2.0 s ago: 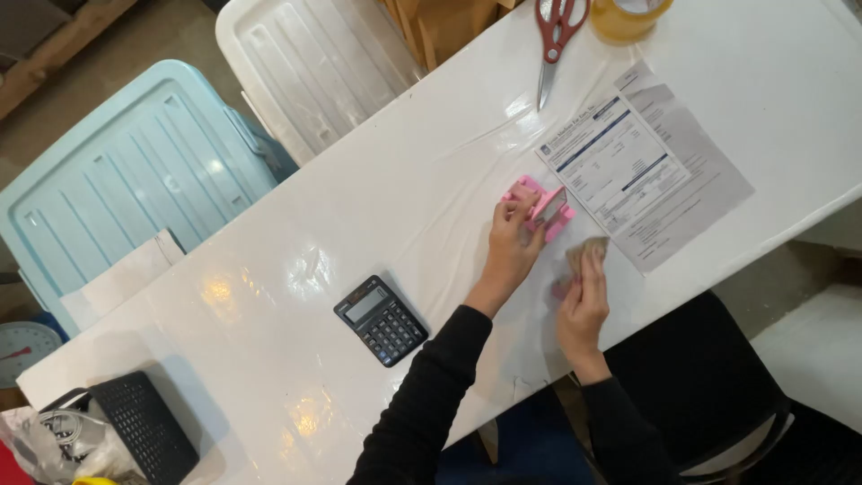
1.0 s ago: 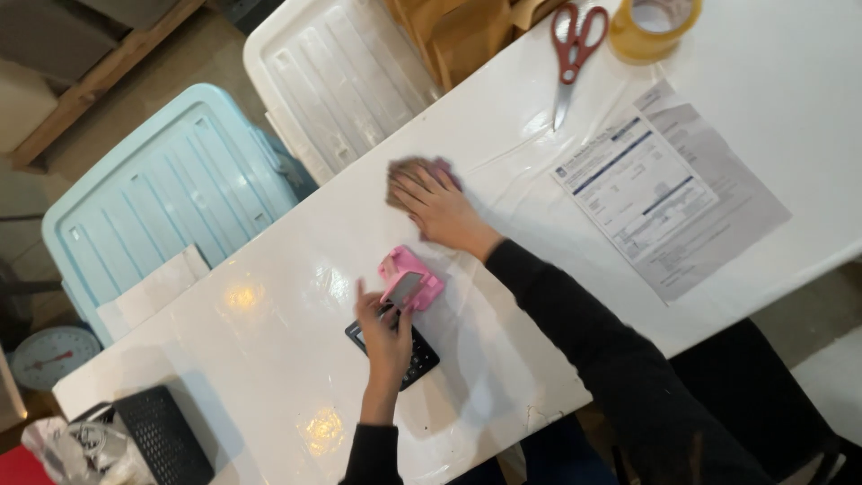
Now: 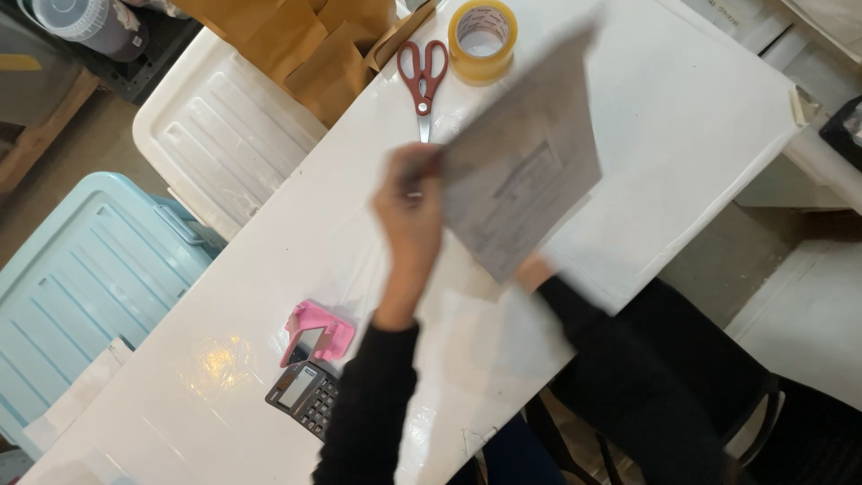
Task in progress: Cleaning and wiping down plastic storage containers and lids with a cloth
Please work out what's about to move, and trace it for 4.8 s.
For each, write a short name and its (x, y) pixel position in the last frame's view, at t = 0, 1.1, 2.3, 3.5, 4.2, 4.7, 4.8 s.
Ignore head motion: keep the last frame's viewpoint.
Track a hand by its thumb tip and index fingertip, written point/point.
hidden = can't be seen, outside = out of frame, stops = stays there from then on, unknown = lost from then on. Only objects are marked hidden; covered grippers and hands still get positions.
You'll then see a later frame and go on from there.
purple and brown cloth: hidden (485, 189) outside (490, 91) outside outside outside
printed paper documents: (521, 168) (553, 334) (535, 243) stops
roll of clear yellowish packing tape: (482, 39) (482, 39) (493, 38) (292, 229) outside outside outside
left hand: (432, 168)/(431, 155) (495, 286)/(498, 290) (507, 80)/(505, 63) (325, 255)/(310, 247) outside outside outside
right hand: (456, 361)/(448, 332) (501, 210)/(477, 195) (505, 14)/outside (502, 74)/(489, 62) outside outside/(189, 484) (181, 474)/(166, 464)

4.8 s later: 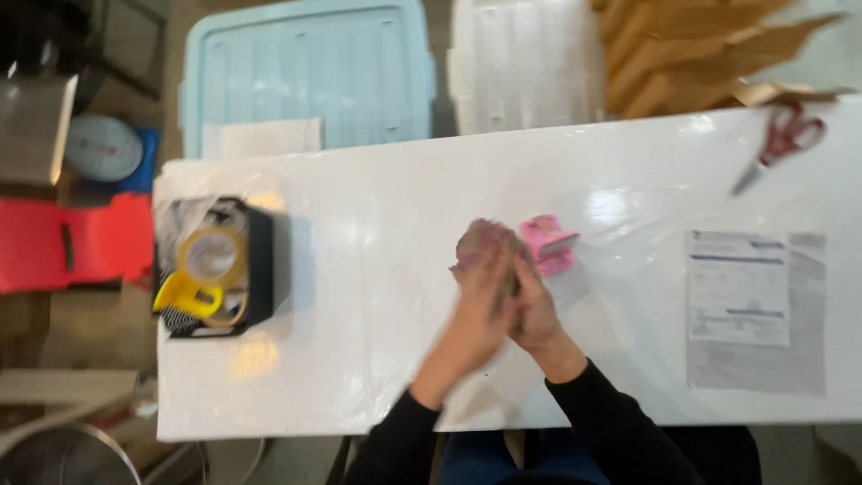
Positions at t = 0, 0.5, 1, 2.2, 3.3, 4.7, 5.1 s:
purple and brown cloth: (485, 256) outside (805, 191) outside (810, 315) hidden (637, 415)
red-handled scissors: (774, 148) (774, 148) (799, 130) (796, 147) (741, 382) (559, 354) (531, 324)
left hand: (479, 285)/(468, 249) (762, 206)/(765, 180) (757, 157)/(761, 140) (765, 160)/(779, 139) (716, 390)/(727, 379) (590, 349)/(596, 368) (557, 312)/(552, 333)
right hand: (506, 240)/(489, 225) outside (758, 194)/(783, 159) outside (826, 320)/(805, 313) (594, 392)/(596, 378) (634, 425)/(639, 416)

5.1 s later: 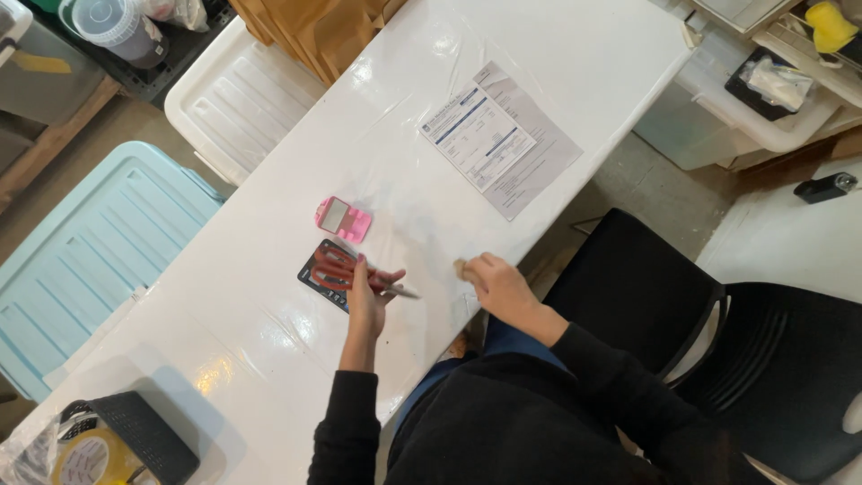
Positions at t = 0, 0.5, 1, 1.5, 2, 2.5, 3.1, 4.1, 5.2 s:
purple and brown cloth: (465, 269) (432, 286) (435, 318) (414, 309) (438, 293) (434, 281) (424, 269) (390, 344) (414, 286)
red-handled scissors: (358, 279) (405, 289) (448, 296) (451, 224) (449, 213) stops
left hand: (365, 255)/(379, 271) (430, 295)/(428, 287) (432, 320)/(429, 307) (413, 293)/(407, 299) (432, 303)/(426, 285) (421, 276)/(415, 263) (413, 270)/(406, 270) (381, 331)/(378, 329) (416, 298)/(413, 299)
right hand: (469, 278)/(466, 269) (443, 289)/(432, 263) (477, 271)/(465, 269) (479, 228)/(477, 229) (466, 241)/(459, 236) (447, 293)/(435, 273) (441, 263)/(432, 262) (418, 296)/(422, 294) (480, 173)/(484, 141)

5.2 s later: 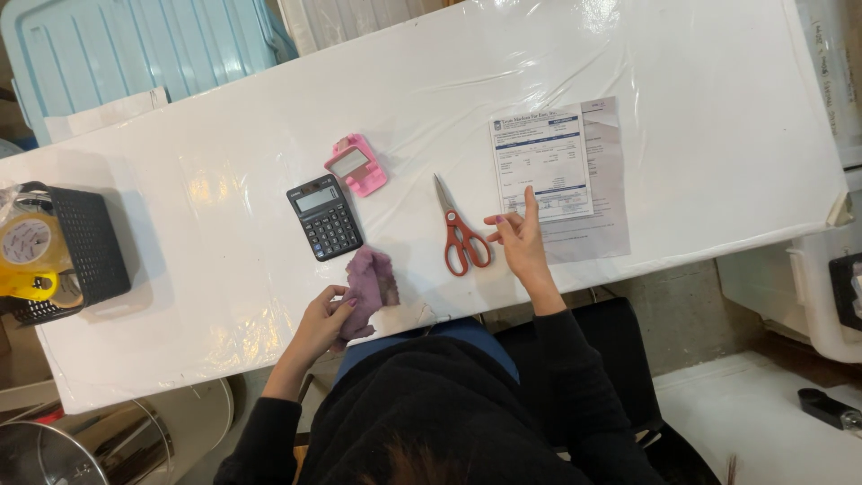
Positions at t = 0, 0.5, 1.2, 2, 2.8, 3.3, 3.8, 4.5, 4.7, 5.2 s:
purple and brown cloth: (368, 288) (370, 293) (378, 309) (393, 273) (231, 339) (189, 353) (119, 365) (79, 378) (73, 380) (60, 380)
left hand: (359, 304)/(360, 297) (366, 311)/(365, 303) (371, 319)/(372, 311) (337, 322)/(332, 307) (225, 393)/(229, 384) (181, 409)/(186, 401) (158, 417)/(162, 410) (100, 442)/(103, 432) (123, 431)/(125, 422) (83, 461)/(86, 452)
right hand: (502, 220)/(531, 188) (489, 231)/(517, 199) (451, 261)/(445, 251) (385, 287)/(394, 246) (231, 377)/(206, 352) (197, 395)/(169, 374) (120, 399)/(94, 386) (66, 414)/(70, 402) (59, 414)/(61, 404) (48, 413)/(38, 405)

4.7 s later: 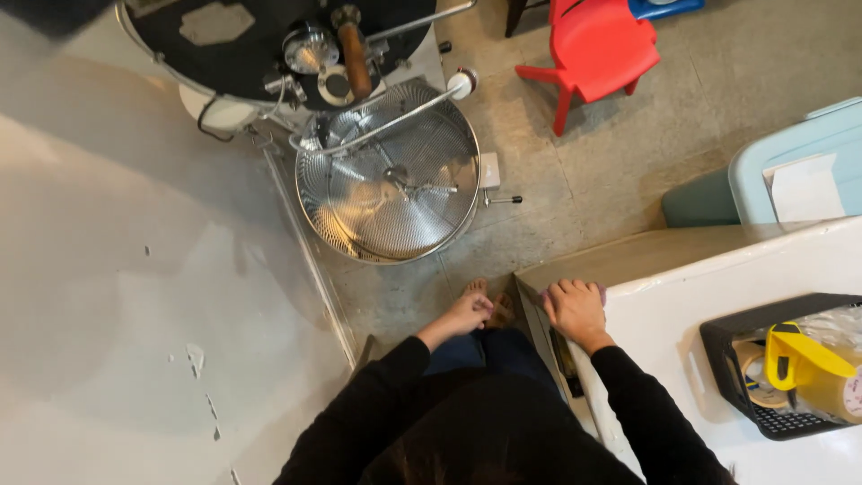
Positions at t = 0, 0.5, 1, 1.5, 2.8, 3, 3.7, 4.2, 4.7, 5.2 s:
purple and brown cloth: (574, 295) (576, 285) (631, 336) (652, 383) (648, 352) stops
left hand: (492, 313)/(495, 306) (463, 286)/(466, 276) (448, 306)/(451, 302) (497, 295)/(502, 289) (671, 367)/(665, 381) (668, 349)/(664, 351) (741, 295)/(739, 288) (744, 297)/(744, 287) (745, 300)/(745, 289) (736, 297)/(740, 283)
right hand: (544, 297)/(553, 297) (548, 291)/(553, 273) (612, 355)/(625, 327) (594, 359)/(602, 350) (604, 353)/(647, 356) (612, 330)/(653, 341) (645, 316)/(649, 348) (649, 308)/(656, 339) (651, 311)/(655, 342) (643, 307)/(650, 339)

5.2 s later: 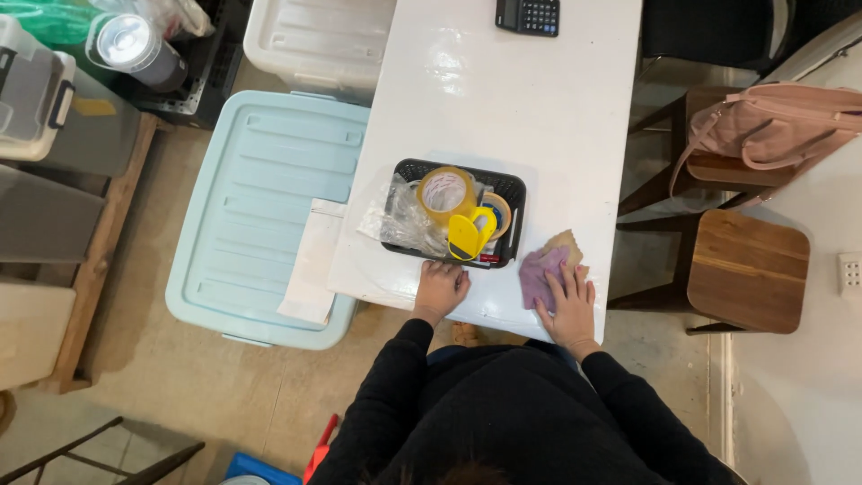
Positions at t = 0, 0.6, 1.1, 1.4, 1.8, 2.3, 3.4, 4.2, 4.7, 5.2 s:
purple and brown cloth: (551, 269) (551, 269) (551, 269) (551, 269) (551, 269) (551, 269) (551, 269) (539, 265) (463, 242) (464, 240)
roll of clear yellowish packing tape: (446, 193) (446, 193) (446, 193) (446, 193) (446, 193) (448, 187) (543, 47) stops
black plastic basket: (454, 214) (454, 214) (454, 214) (454, 214) (454, 211) (458, 208) (548, 74) stops
clear plastic bag: (403, 217) (403, 217) (417, 225) (418, 226) (418, 228) (423, 227) (511, 83) stops
left hand: (468, 274)/(458, 282) (392, 247)/(384, 250) (431, 244)/(427, 250) (454, 246)/(431, 247) (426, 236)/(422, 224) (412, 238)/(400, 217) (497, 120)/(482, 114) (540, 298)/(553, 284) (470, 273)/(471, 259) (470, 269)/(470, 256)
right hand: (534, 299)/(544, 271) (532, 297)/(543, 270) (533, 297)/(544, 270) (528, 281)/(541, 265) (497, 258)/(507, 247) (506, 243)/(503, 246) (585, 132)/(601, 123) (563, 290)/(556, 271) (559, 184)/(562, 164) (564, 91)/(570, 87)

